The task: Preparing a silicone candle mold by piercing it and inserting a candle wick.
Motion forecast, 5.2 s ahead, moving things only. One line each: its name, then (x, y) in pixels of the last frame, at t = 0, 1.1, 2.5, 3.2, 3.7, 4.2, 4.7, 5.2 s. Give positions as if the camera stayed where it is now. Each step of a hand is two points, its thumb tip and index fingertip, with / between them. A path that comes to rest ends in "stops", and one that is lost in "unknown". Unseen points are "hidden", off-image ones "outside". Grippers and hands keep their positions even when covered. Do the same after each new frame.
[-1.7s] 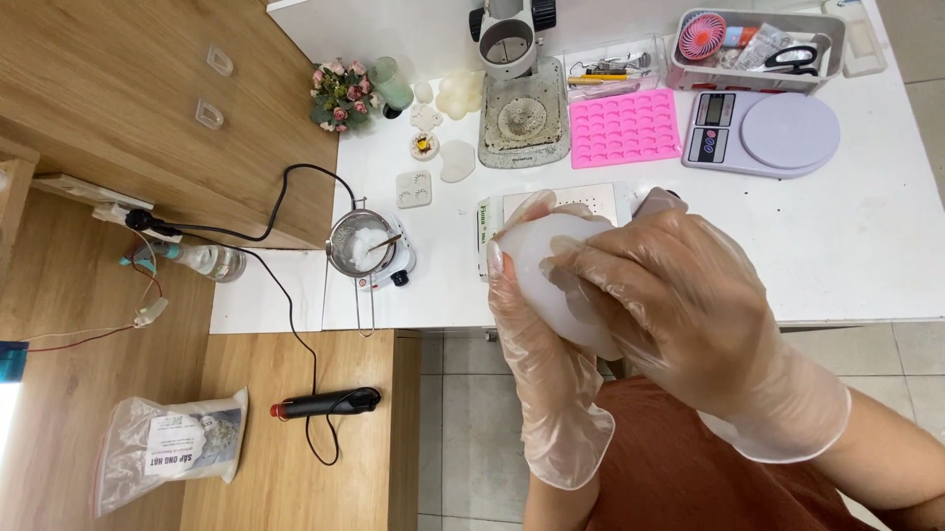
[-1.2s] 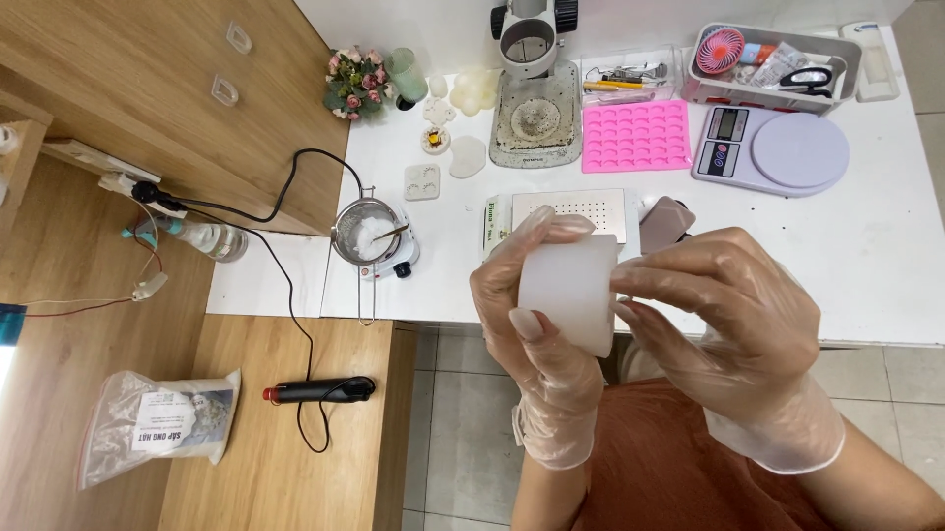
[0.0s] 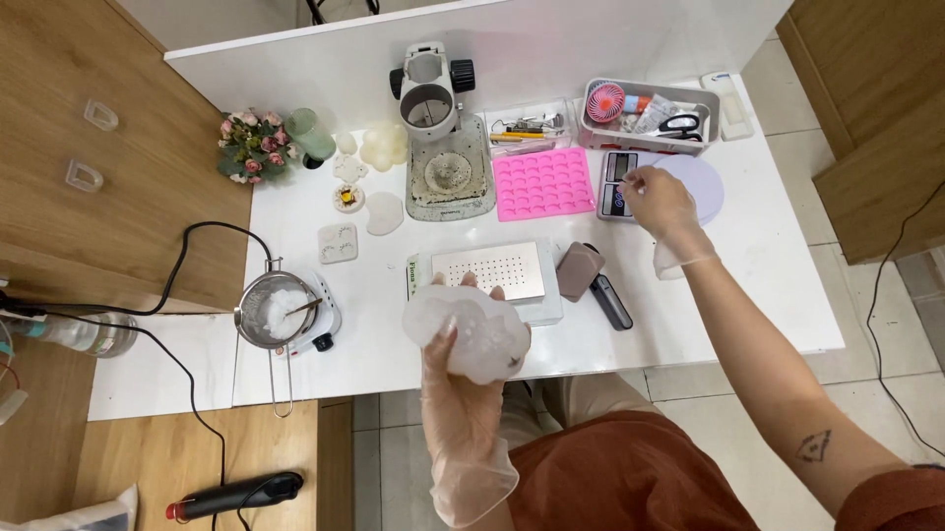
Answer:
white translucent silicone mold: (470, 332) (480, 214) (562, 528) outside (570, 510) (570, 457) (589, 389) (586, 404)
wooden-handled awl: (520, 136) (483, 115) hidden hidden hidden hidden (549, 343) (503, 339)
candle wick with metal tab: (511, 360) (504, 219) hidden hidden hidden hidden (625, 437) (606, 455)
left hand: (437, 324)/(437, 283) (512, 219)/(472, 167) outside/(590, 432) outside/(579, 401) outside/(578, 369) (529, 504)/(582, 343) (464, 350)/(560, 288) (520, 374)/(575, 309)
right hand: (623, 187)/(631, 179) (511, 149)/(525, 137) outside/(816, 469) outside/(812, 467) outside/(805, 475) (804, 467)/(735, 430) (529, 175)/(532, 197) (504, 190)/(506, 228)

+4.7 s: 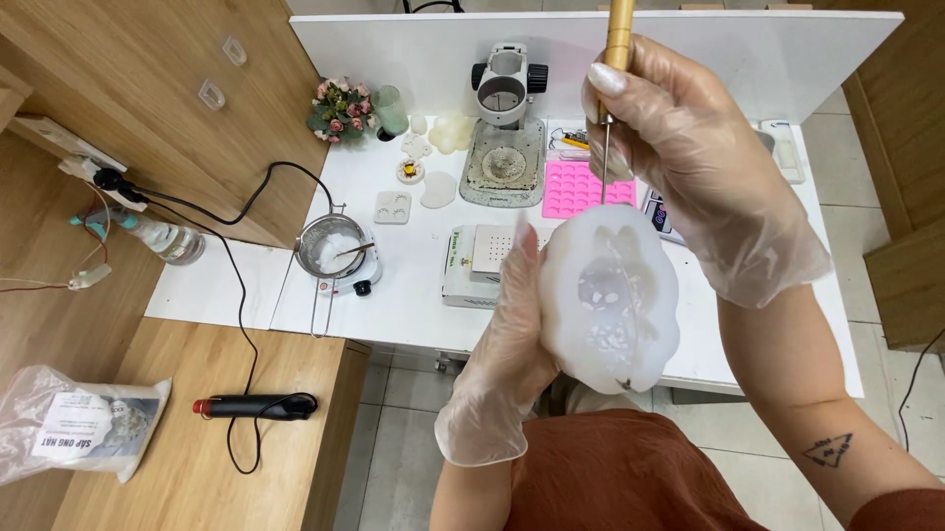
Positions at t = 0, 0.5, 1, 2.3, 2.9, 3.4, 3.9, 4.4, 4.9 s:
white translucent silicone mold: (610, 298) (606, 306) (611, 306) (613, 313) (613, 313) (615, 315) (619, 315) (614, 317) (427, 257)
wooden-handled awl: (617, 56) (579, 91) (587, 91) (583, 107) (589, 115) (577, 127) (585, 123) (573, 114) (614, 157)
candle wick with metal tab: (635, 342) (615, 351) (630, 349) (638, 359) (637, 359) (645, 359) (644, 357) (635, 359) (375, 230)
left hand: (514, 231)/(599, 222) (558, 250)/(609, 240) (559, 246)/(604, 241) (561, 248)/(615, 240) (561, 246)/(622, 241) (566, 248)/(624, 240) (573, 255)/(623, 238) (561, 259)/(620, 231) (423, 309)/(392, 187)
right hand: (601, 71)/(598, 100) (578, 91)/(571, 133) (584, 99)/(584, 138) (577, 117)/(588, 153) (581, 122)/(593, 162) (576, 130)/(590, 175) (582, 130)/(594, 174) (580, 119)/(593, 177) (588, 160)/(569, 182)

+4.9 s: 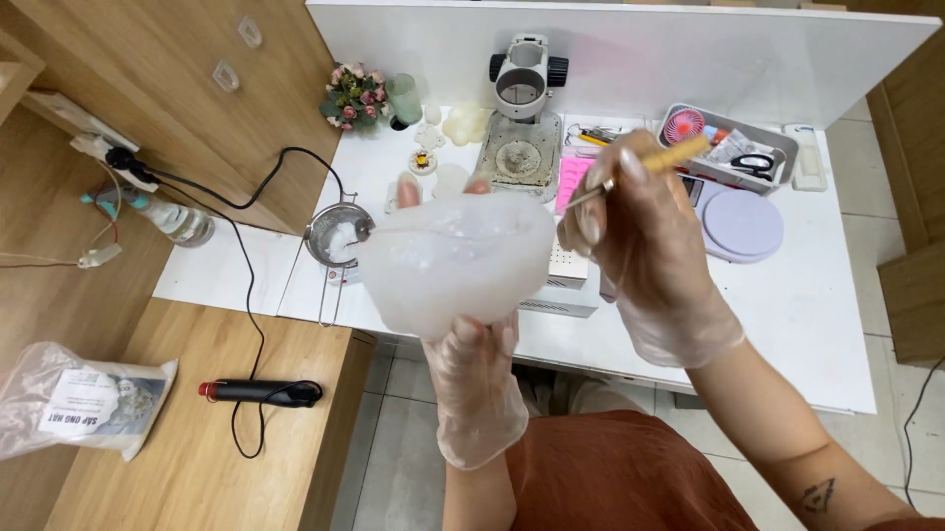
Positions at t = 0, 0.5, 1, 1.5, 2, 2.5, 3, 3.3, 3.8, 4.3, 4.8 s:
white translucent silicone mold: (455, 261) (579, 193) (587, 202) (588, 202) (598, 204) (614, 209) (620, 199) (577, 202) (571, 240) (586, 266) (588, 267)
wooden-handled awl: (653, 162) (700, 378) (711, 376) (716, 369) (729, 357) (741, 348) (751, 341) (693, 402) (693, 423) (690, 453) (692, 454)
candle wick with metal tab: (402, 232) (591, 152) (619, 169) (649, 176) (671, 183) (694, 195) (696, 184) (636, 151) (654, 172) (687, 198) (721, 233)
left hand: (456, 320)/(416, 185) (453, 192)/(520, 98) (481, 210)/(547, 102) (481, 206)/(557, 101) (491, 194)/(569, 111) (501, 188)/(583, 112) (477, 182)/(553, 111) (456, 195)/(526, 112) (435, 273)/(486, 152) (452, 226)/(499, 142) (452, 219)/(482, 174)
right hand: (624, 164)/(603, 186) (674, 366)/(674, 338) (723, 363)/(705, 359) (727, 354)/(698, 359) (736, 343)/(703, 350) (753, 336)/(720, 344) (760, 335)/(719, 341) (702, 413)/(713, 369) (661, 432)/(670, 393) (667, 458)/(693, 440) (650, 427)/(688, 424)

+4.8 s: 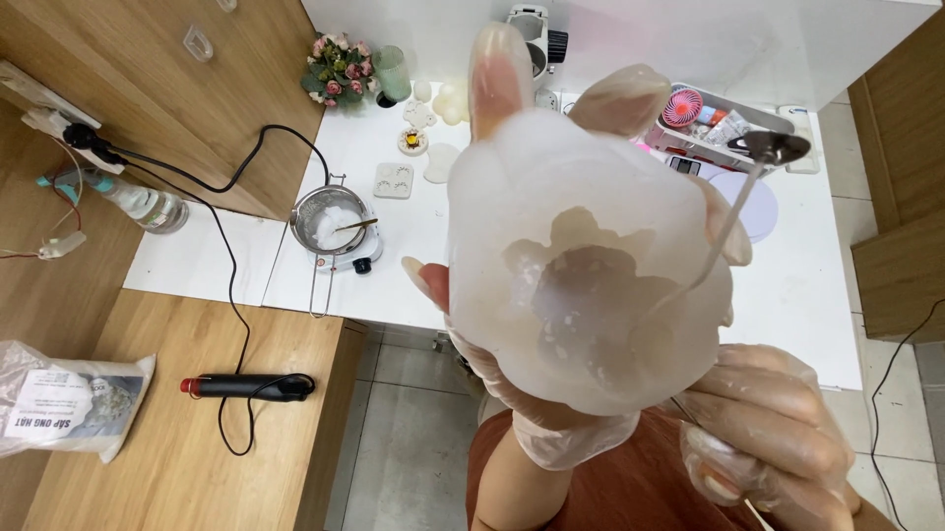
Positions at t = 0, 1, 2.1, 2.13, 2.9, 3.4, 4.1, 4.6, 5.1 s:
white translucent silicone mold: (588, 263) (536, 221) (540, 208) (543, 207) (567, 218) (569, 220) (519, 199) (509, 210) (539, 254)
wooden-handled awl: (727, 475) (719, 434) (752, 412) (751, 410) (713, 424) (715, 424) (695, 399) (663, 348) (673, 361)
candle wick with metal tab: (727, 229) (586, 154) (559, 150) (562, 150) (585, 160) (586, 161) (539, 149) (557, 136) (635, 161)
left hand: (446, 212)/(476, 164) (438, 215)/(515, 130) (450, 207)/(521, 155) (452, 206)/(522, 154) (474, 206)/(554, 160) (474, 210)/(562, 171) (444, 230)/(474, 142) (489, 286)/(389, 93) (556, 348)/(435, 121)
right hand: (677, 444)/(721, 443) (703, 431)/(709, 394) (701, 379)/(698, 340) (694, 376)/(688, 340) (651, 377)/(663, 357) (657, 381)/(668, 361) (651, 388)/(652, 359) (704, 367)/(682, 329) (651, 361)/(663, 340)

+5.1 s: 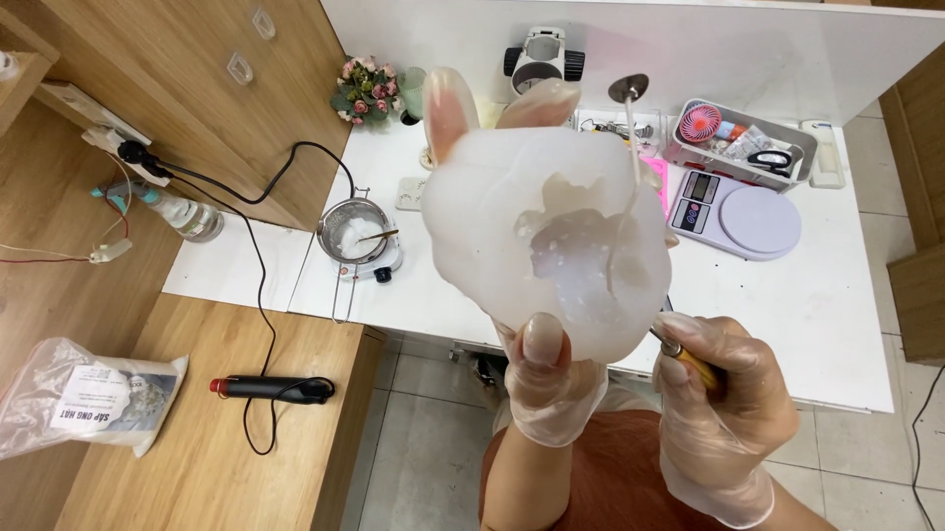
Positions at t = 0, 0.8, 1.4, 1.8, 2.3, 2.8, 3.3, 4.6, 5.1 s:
white translucent silicone mold: (548, 240) (553, 256) (546, 226) (552, 219) (539, 229) (530, 225) (520, 257) (538, 256) (540, 267)
wooden-handled awl: (687, 358) (681, 369) (677, 360) (677, 358) (674, 384) (686, 414) (695, 447) (684, 418) (683, 415)
candle wick with metal tab: (635, 155) (645, 170) (581, 174) (633, 170) (611, 163) (605, 182) (622, 207) (584, 191) (584, 195)
left hand: (555, 314)/(457, 125) (525, 308)/(550, 180) (500, 274)/(488, 112) (513, 273)/(480, 114) (515, 278)/(457, 115) (512, 262)/(465, 119) (512, 302)/(439, 168) (502, 290)/(446, 149) (506, 315)/(437, 174)
right hand: (664, 358)/(677, 338) (663, 366)/(675, 346) (659, 357)/(650, 333) (659, 350)/(664, 317) (653, 367)/(669, 329) (654, 377)/(651, 319) (660, 407)/(655, 342) (671, 394)/(675, 355) (665, 403)/(677, 363)

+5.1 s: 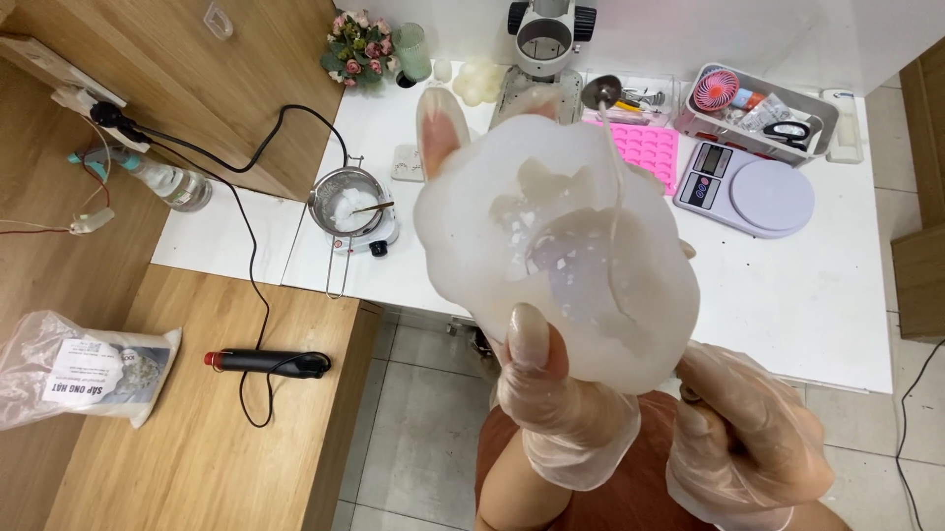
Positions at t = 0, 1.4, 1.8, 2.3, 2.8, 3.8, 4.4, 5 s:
white translucent silicone mold: (558, 251) (504, 190) (510, 194) (505, 190) (486, 153) (514, 192) (487, 205) (528, 206)
wooden-handled awl: (697, 406) (639, 336) (644, 332) (648, 337) (632, 318) (636, 330) (635, 349) (672, 377)
candle wick with metal tab: (616, 165) (504, 131) (511, 131) (507, 132) (510, 98) (598, 121) (569, 125) (626, 148)
left hand: (524, 315)/(437, 136) (424, 191)/(492, 142) (431, 192)/(497, 144) (426, 194)/(488, 149) (422, 184)/(419, 84) (480, 274)/(489, 157) (438, 286)/(477, 212) (445, 274)/(480, 195)
right hand: (679, 394)/(692, 350) (606, 305)/(620, 262) (605, 305)/(624, 265) (612, 309)/(630, 270) (604, 293)/(627, 272) (606, 306)/(623, 291) (602, 315)/(622, 299) (624, 316)/(642, 297)

